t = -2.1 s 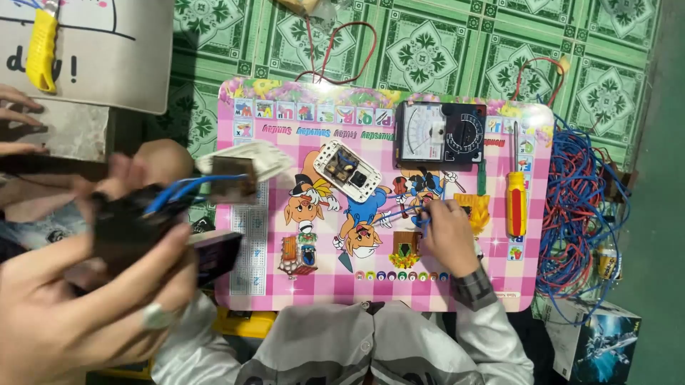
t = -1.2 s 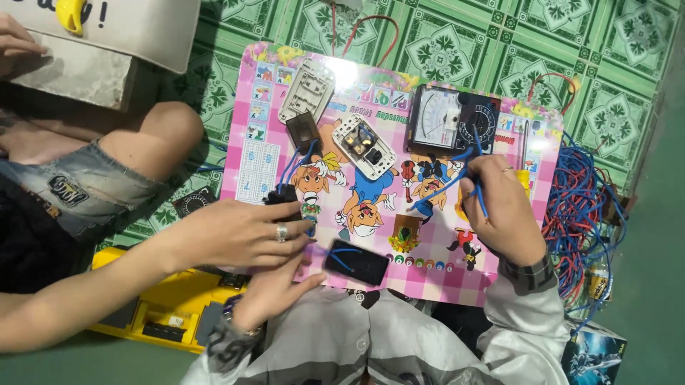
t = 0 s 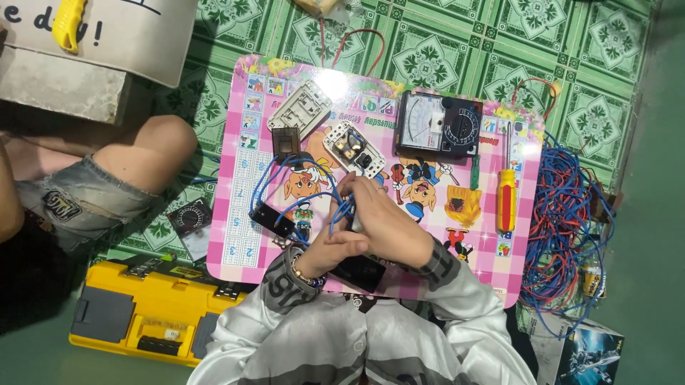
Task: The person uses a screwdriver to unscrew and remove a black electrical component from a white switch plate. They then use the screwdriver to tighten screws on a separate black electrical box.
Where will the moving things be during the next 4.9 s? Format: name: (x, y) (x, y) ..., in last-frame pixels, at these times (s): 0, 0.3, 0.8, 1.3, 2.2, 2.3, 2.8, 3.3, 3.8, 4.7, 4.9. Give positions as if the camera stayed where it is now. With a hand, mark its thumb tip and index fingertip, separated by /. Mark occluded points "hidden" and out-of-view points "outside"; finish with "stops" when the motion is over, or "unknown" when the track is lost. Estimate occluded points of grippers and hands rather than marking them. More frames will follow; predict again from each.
white switch plate with dark fuse holder: (298, 115) (298, 115) (298, 115) (298, 115) (298, 115) (298, 115) (298, 115) (298, 115) (311, 110) (313, 141) (328, 125)
white socket box with blue wires: (356, 221) (361, 220) (352, 223) (198, 138) outside outside outside hidden hidden hidden hidden
white switch plate with brass terminals: (354, 150) (354, 150) (354, 150) (354, 150) (354, 150) (354, 150) (354, 150) (352, 145) (360, 161) (363, 155) (326, 153)
bunch of blue wire pieces: (342, 205) (349, 203) (322, 199) (93, 86) hidden hidden hidden hidden hidden hidden hidden
short blue wire: hidden hidden hidden (332, 191) (339, 185) (342, 184) (325, 181) (312, 126) (299, 73) (288, 107) hidden
left hand: (368, 241)/(374, 228) (361, 252)/(340, 203) (361, 232)/(354, 186) (148, 125)/(176, 105) outside outside (138, 70)/(132, 48) (250, 127)/(264, 121) (309, 107)/(299, 96) (307, 125)/(309, 115) (307, 137)/(314, 142)
right hand: (328, 238)/(341, 193) (339, 237)/(344, 189) (363, 230)/(341, 201) (422, 208)/(411, 186) (362, 202)/(363, 196) (370, 199)/(368, 195) (353, 194)/(349, 189) (357, 174)/(385, 131) (358, 186)/(397, 140) (361, 178)/(399, 138) (332, 175)/(352, 133)

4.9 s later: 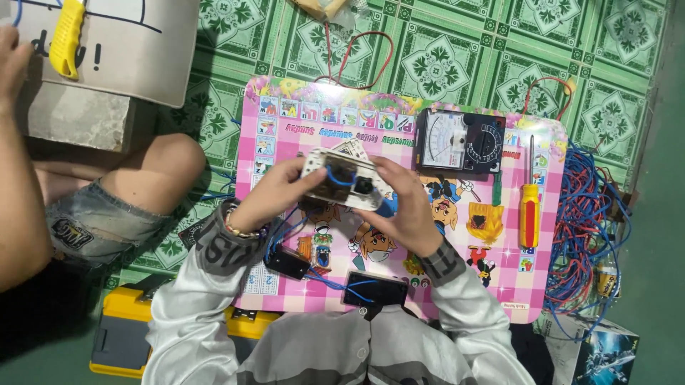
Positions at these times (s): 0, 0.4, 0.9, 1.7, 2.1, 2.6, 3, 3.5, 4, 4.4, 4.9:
white switch plate with dark fuse holder: (348, 153) (331, 167) (356, 172) (383, 174) (383, 174) (383, 174) (383, 174) (383, 174) (383, 174) (383, 174) (392, 144)
small black circuit breaker: (287, 264) (287, 264) (287, 264) (287, 264) (287, 264) (331, 257) (340, 252) (304, 224) (300, 216) (289, 172) (381, 151)
black socket box with cream face: (376, 290) (376, 290) (376, 290) (381, 291) (386, 277) (400, 273) (416, 273) (360, 282) (355, 281) (287, 276) (287, 275)
white switch plate with brass terminals: (346, 180) (152, 74) (26, 55) hidden hidden hidden hidden hidden hidden hidden hidden
green-handled screwdriver: (497, 187) (497, 187) (497, 187) (497, 187) (497, 187) (497, 187) (497, 187) (497, 187) (505, 184) (517, 186) (523, 190)
left hand: (328, 169)/(333, 170) (124, 86)/(148, 89) (13, 70)/(36, 87) (80, 130)/(70, 131) (242, 203)/(223, 170) (336, 262)/(309, 227) (334, 255)/(333, 222) (266, 213)/(296, 193) (341, 242)/(326, 191) (321, 223)/(308, 138) (377, 168)/(386, 110)
right hand: (355, 206)/(378, 168) (326, 215)/(325, 176) (336, 222)/(341, 192) (382, 308)/(381, 276) (396, 269)/(397, 259) (415, 264)/(413, 263) (425, 272)/(419, 272) (404, 281)/(400, 272) (496, 193)/(504, 176) (498, 189)/(515, 174) (513, 188)/(516, 180)

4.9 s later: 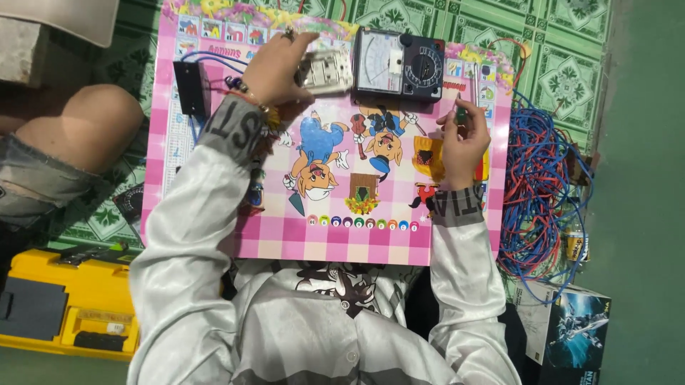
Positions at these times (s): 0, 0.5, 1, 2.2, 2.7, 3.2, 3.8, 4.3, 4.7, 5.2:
white switch plate with dark fuse holder: (324, 71) (364, 187) (352, 177) (339, 184) (336, 182) (334, 179) stops
black socket box with cream face: (200, 202) (198, 201) (207, 201) (198, 86) stops
green-handled screwdriver: (461, 113) (466, 116) (480, 117) (394, 161) (372, 172) (392, 181) (398, 192) (386, 159) (408, 159) (367, 166)
left hand: (313, 103)/(317, 36) (339, 216)/(367, 167) (215, 224)/(192, 178) (328, 183)/(321, 134) (325, 177)/(324, 133) (324, 172)/(329, 126) (324, 171)/(329, 119) (323, 168)/(324, 119) (324, 174)/(324, 121) (322, 171)/(324, 126)
right hand: (452, 112)/(454, 103) (469, 111)/(471, 108) (491, 113)/(489, 117) (400, 161)/(399, 161) (372, 172)/(376, 172) (394, 191)/(399, 185) (406, 208)/(410, 204) (391, 158)/(397, 158) (415, 158)/(417, 156) (362, 164)/(374, 167)

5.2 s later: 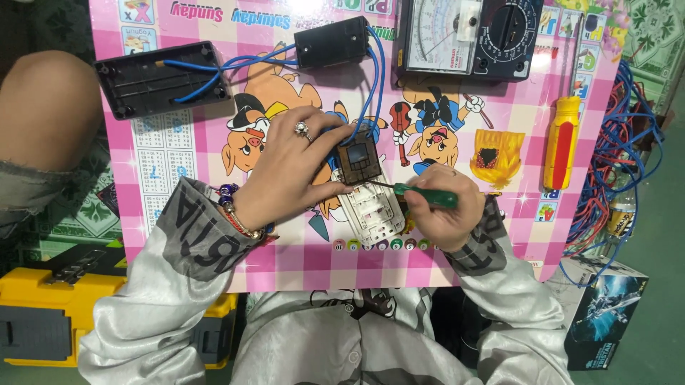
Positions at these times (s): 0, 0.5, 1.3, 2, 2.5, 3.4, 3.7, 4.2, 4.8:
white switch plate with dark fuse holder: (368, 200) (369, 200) (369, 202) (371, 186) (372, 186) (375, 194) (375, 186) (371, 183) (380, 185)
green-handled screwdriver: (415, 194) (415, 196) (410, 199) (405, 213) (404, 214) (423, 202) (418, 219) (371, 189) (376, 192)
left hand: (349, 190)/(351, 130) (354, 193)/(348, 135) (355, 190)/(349, 136) (359, 195)/(355, 142) (357, 191)/(356, 140) (360, 193)/(344, 148) stops
right hand: (407, 190)/(422, 192) (405, 190)/(421, 191) (387, 184)/(407, 191) (379, 204)/(393, 204) (378, 206)/(390, 202) (397, 199)/(395, 196) (438, 219)/(404, 239) (402, 220)/(417, 234) (419, 223)/(401, 235)

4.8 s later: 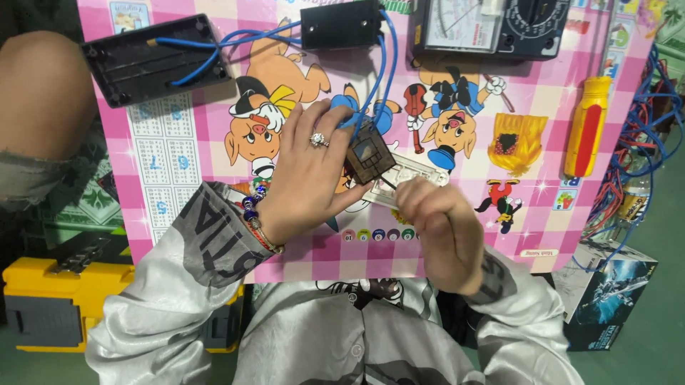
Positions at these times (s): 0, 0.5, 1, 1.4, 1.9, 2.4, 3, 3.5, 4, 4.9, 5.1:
white switch plate with dark fuse holder: (392, 174) (371, 159) (388, 175) (387, 174) (384, 173) (373, 167) (381, 172) (378, 169) (398, 181) stops
green-handled screwdriver: (392, 185) (390, 186) (388, 188) (395, 187) hidden hidden hidden hidden hidden (438, 170) (472, 161)
right hand: (439, 220)/(417, 231) (395, 201)/(401, 211) (396, 193)/(411, 201) (429, 188)/(410, 194) (401, 210)/(385, 198) (417, 196)/(385, 178) (417, 199)/(402, 183) (413, 203)/(398, 179) (481, 128)/(474, 104) (433, 189)/(431, 165) (470, 176)/(468, 152)

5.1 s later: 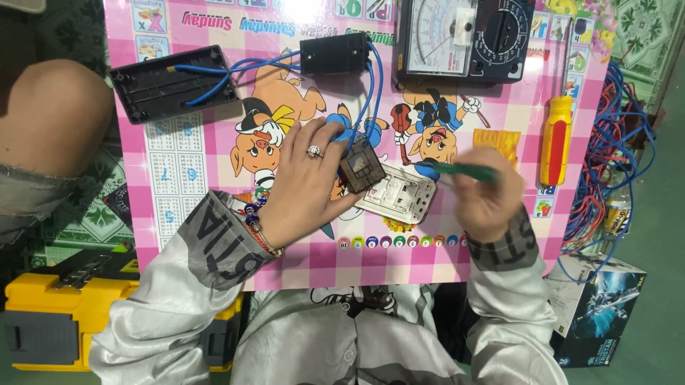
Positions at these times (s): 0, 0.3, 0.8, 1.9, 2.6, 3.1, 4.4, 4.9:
green-handled screwdriver: (455, 169) (428, 208) (421, 196) (408, 206) (411, 204) (417, 211) (420, 202) (419, 205)
right hand: (454, 181)/(451, 161) (420, 213)/(429, 201) (421, 197)/(421, 187) (399, 213)/(411, 205) (405, 209)/(418, 195) (402, 207)/(422, 196) stops

